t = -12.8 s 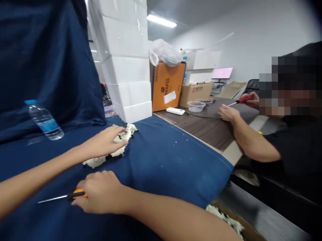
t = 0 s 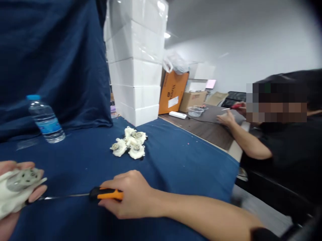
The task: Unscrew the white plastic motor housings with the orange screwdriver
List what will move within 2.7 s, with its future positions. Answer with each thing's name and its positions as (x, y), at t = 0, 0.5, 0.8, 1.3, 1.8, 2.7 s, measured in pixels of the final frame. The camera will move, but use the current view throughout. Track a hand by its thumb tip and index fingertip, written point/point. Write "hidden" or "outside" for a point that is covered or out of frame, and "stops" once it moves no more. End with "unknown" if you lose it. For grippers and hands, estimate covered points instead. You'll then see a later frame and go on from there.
orange and black screwdriver: (96, 194) (99, 199) (100, 201) (103, 206) (104, 204) (103, 207)
white plastic motor housing: (136, 151) (136, 151) (136, 151) (136, 151) (140, 163) (123, 172)

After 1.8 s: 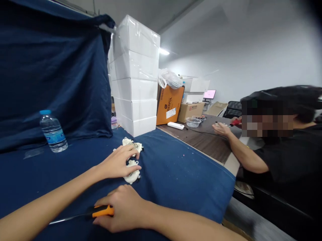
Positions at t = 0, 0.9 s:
white plastic motor housing: (132, 173) (114, 182)
left hand: (140, 168)/(138, 161) (122, 176)/(118, 171)

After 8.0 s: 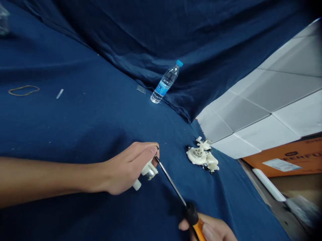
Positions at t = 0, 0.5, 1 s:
white plastic motor housing: (146, 170) (147, 172) (152, 161)
left hand: (158, 144)/(154, 167) (158, 144)/(155, 165) (165, 173)/(166, 151)

